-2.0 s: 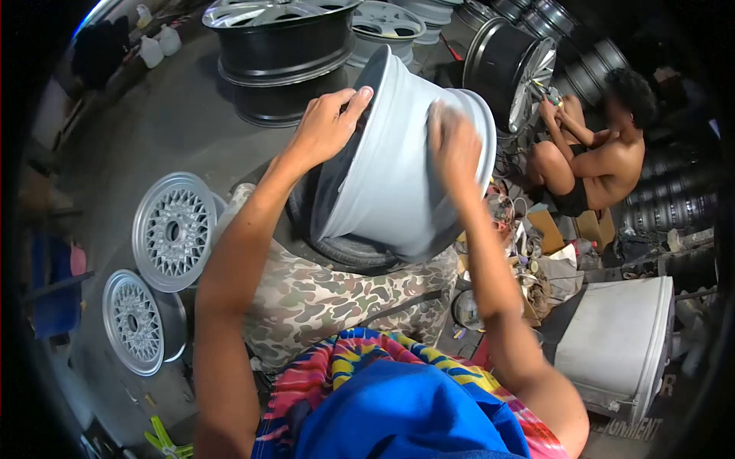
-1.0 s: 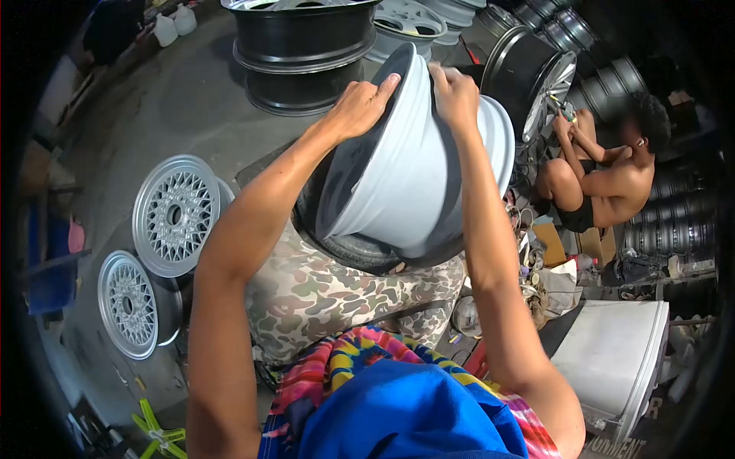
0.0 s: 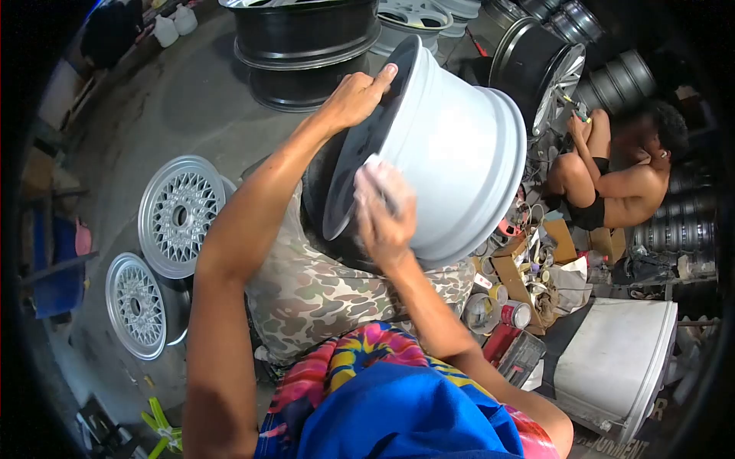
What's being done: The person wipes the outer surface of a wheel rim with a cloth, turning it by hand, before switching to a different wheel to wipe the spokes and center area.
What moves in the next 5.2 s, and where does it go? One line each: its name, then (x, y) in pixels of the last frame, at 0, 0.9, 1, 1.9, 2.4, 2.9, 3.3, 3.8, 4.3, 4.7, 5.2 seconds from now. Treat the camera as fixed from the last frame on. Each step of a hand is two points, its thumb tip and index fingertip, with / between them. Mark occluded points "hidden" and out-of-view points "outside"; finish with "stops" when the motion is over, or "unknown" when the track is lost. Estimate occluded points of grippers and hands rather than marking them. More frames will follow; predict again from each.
light grey five-spoke wheel rim: (423, 151) (423, 154) (424, 155) (429, 158) (433, 162) (437, 166) (439, 167) (439, 167) (434, 164) (431, 161) (431, 158)
tan sandpaper sheet: (373, 165) (501, 224) (530, 215) (509, 178) (498, 96) (548, 145) (540, 125) (513, 234) (533, 169) (523, 167) (465, 162)
left hand: (394, 65)/(375, 96) (346, 149)/(349, 147) (350, 153)/(353, 149) (336, 168)/(330, 169) (348, 168)/(345, 164) (351, 174)/(346, 164) (354, 175)/(349, 163) (353, 177)/(347, 161) (357, 182)/(337, 176) (359, 184)/(335, 177) (382, 139)/(398, 117)
right hand: (362, 187)/(360, 171) (498, 230)/(497, 215) (541, 225)/(533, 212) (498, 199)/(499, 177) (496, 93)/(493, 90) (539, 148)/(537, 140) (533, 122)/(529, 129) (502, 237)/(508, 221) (530, 164)/(527, 157) (509, 173)/(510, 158) (449, 184)/(454, 163)

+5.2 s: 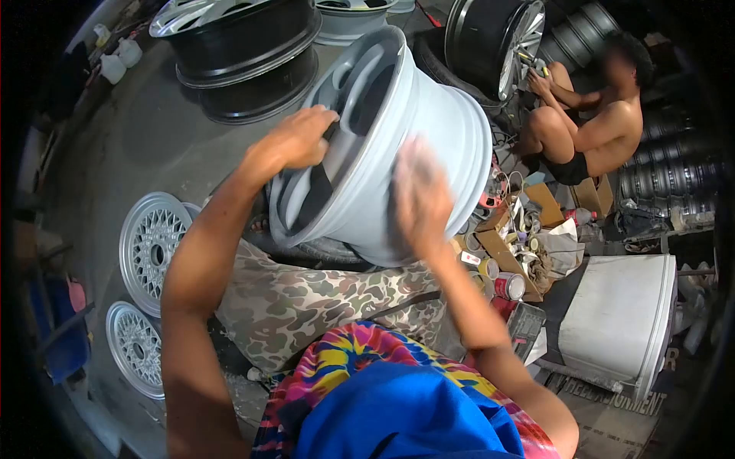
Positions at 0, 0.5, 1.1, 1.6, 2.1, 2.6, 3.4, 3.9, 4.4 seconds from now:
tan sandpaper sheet: (413, 149) (418, 64) (450, 86) (479, 195) (444, 81) (433, 78) (407, 50) (397, 34) (401, 35)
left hand: (324, 140)/(338, 113) (403, 110)/(378, 110) (401, 135)/(374, 102) (407, 129)/(375, 109) (398, 122)/(369, 109) (394, 109)/(368, 111) (380, 84)/(373, 102) (382, 81)/(370, 112) (372, 85)/(375, 113)
right hand: (399, 176)/(401, 152) (416, 56)/(410, 56) (444, 82)/(442, 81) (467, 210)/(471, 191) (442, 76)/(439, 76) (430, 74)/(430, 73) (401, 45)/(396, 46) (385, 29)/(377, 30) (396, 27)/(392, 29)

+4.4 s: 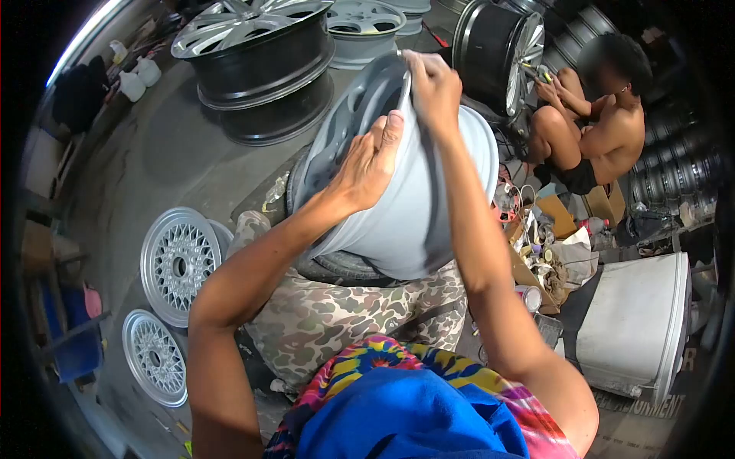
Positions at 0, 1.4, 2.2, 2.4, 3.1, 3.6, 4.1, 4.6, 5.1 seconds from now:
light grey five-spoke wheel rim: (393, 170) (413, 172) (429, 177) stops
tan sandpaper sheet: (416, 60) (439, 112) (455, 243) (461, 174) hidden hidden hidden hidden (461, 259)
left hand: (394, 110)/(396, 135) (386, 149)/(361, 180) (463, 231)/(462, 232) (458, 178)/(461, 162) (432, 91)/(416, 90) (448, 166)/(458, 148) (459, 222)/(469, 201) (493, 139)/(478, 132) (472, 260)/(470, 262)
right hand: (411, 53)/(407, 54) (428, 115)/(428, 107) (471, 239)/(457, 235) (471, 250)/(462, 249) (455, 265)/(454, 268) (452, 263)/(452, 266) (453, 265)/(452, 268) (455, 265)/(454, 270) (458, 264)/(449, 266)

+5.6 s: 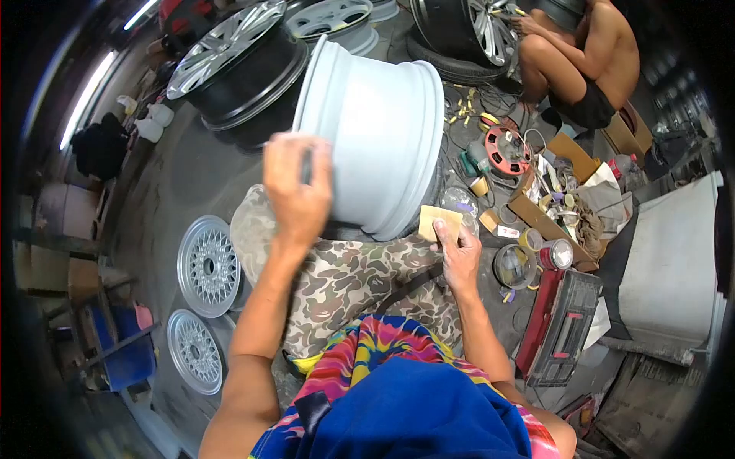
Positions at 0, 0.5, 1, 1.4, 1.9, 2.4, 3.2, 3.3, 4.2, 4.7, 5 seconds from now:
light grey five-spoke wheel rim: (367, 138) (367, 141) (392, 138) (385, 135) (366, 139) (375, 142) (373, 142) (373, 140) (350, 141) (331, 157) (333, 165)
tan sandpaper sheet: (440, 224) (450, 235) (490, 202) (487, 207) (481, 85) (450, 61) (434, 53) (434, 44) (351, 28) (311, 57) (323, 70)
left hand: (321, 142)/(319, 141) (314, 101)/(318, 101) (375, 107)/(370, 112) (446, 141)/(438, 131) (427, 146)/(418, 127) (303, 103)/(300, 103) (295, 123)/(295, 125) (289, 127)/(288, 130) (279, 174)/(283, 183) (255, 118)/(258, 123) (261, 134)/(254, 138)
right hand: (438, 219)/(432, 219) (456, 229)/(452, 227) (489, 195)/(494, 185) (478, 200)/(482, 191) (465, 77)/(457, 94) (425, 61)/(443, 58) (402, 59)/(421, 58) (404, 56)/(421, 51) (334, 43)/(336, 29) (300, 77)/(304, 66) (302, 90)/(310, 75)

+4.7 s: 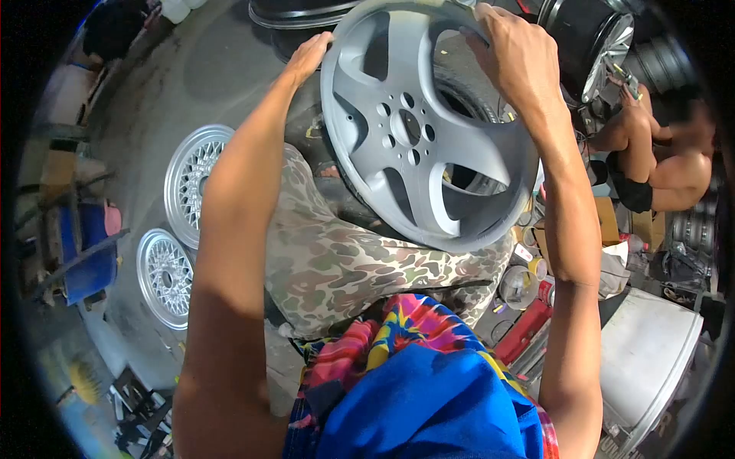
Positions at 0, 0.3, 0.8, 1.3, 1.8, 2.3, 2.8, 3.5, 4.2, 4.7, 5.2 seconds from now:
light grey five-spoke wheel rim: (425, 126) (426, 138) (461, 128) (464, 122) (456, 119) (447, 110) (464, 123) (467, 126) (475, 125) (474, 137) (463, 146)
tan sandpaper sheet: (473, 14) (477, 35) hidden hidden hidden hidden hidden (470, 244) (470, 244) hidden hidden
small folded sandpaper piece: hidden hidden hidden hidden hidden hidden hidden hidden (491, 238) (491, 177) (465, 146)
left hand: (341, 35)/(334, 39) (346, 58)/(324, 56) (360, 92)/(346, 98) (428, 18)/(413, 8) (397, 4)/(389, 5) (377, 20)/(363, 20) (428, 46)/(418, 35) (451, 38)/(427, 23) (458, 39)/(431, 25) (465, 49)/(440, 23) (449, 56)/(434, 52)
right hand: (477, 38)/(490, 31) (469, 55)/(486, 44) (502, 35)/(520, 33) (500, 15)/(497, 3) (555, 20)/(550, 12) (545, 30)/(535, 32) (567, 62)/(557, 59) (475, 249)/(472, 251) (489, 238)/(494, 237) (493, 189)/(495, 181) (460, 147)/(454, 150)

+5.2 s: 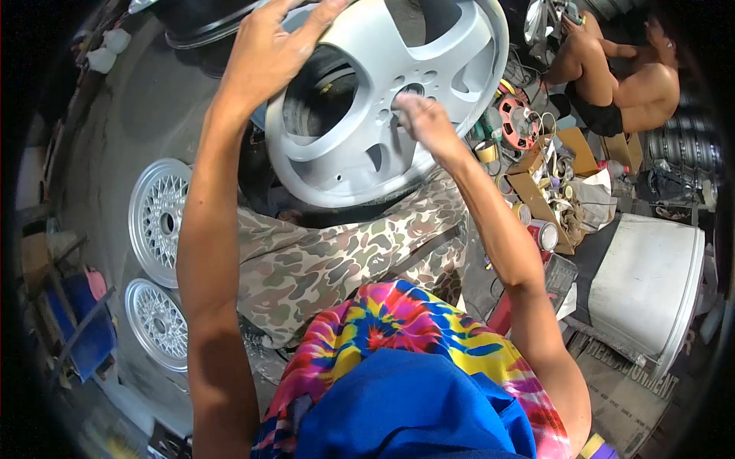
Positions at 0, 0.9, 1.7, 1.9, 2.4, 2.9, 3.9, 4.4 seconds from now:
small folded sandpaper piece: (402, 101) (414, 99) (410, 105) (395, 99) (398, 96) (405, 86) (414, 84) (423, 97)
left hand: (337, 1)/(326, 6) (351, 14)/outside (343, 13)/outside (356, 8)/outside (357, 7)/outside (353, 10)/outside stops
right hand: (396, 103)/(392, 109) (424, 110)/(415, 91) (411, 117)/(409, 103) (389, 107)/(383, 110) (395, 99)/(379, 100) (413, 82)/(407, 92) (424, 80)/(406, 84) (434, 115)/(425, 95)

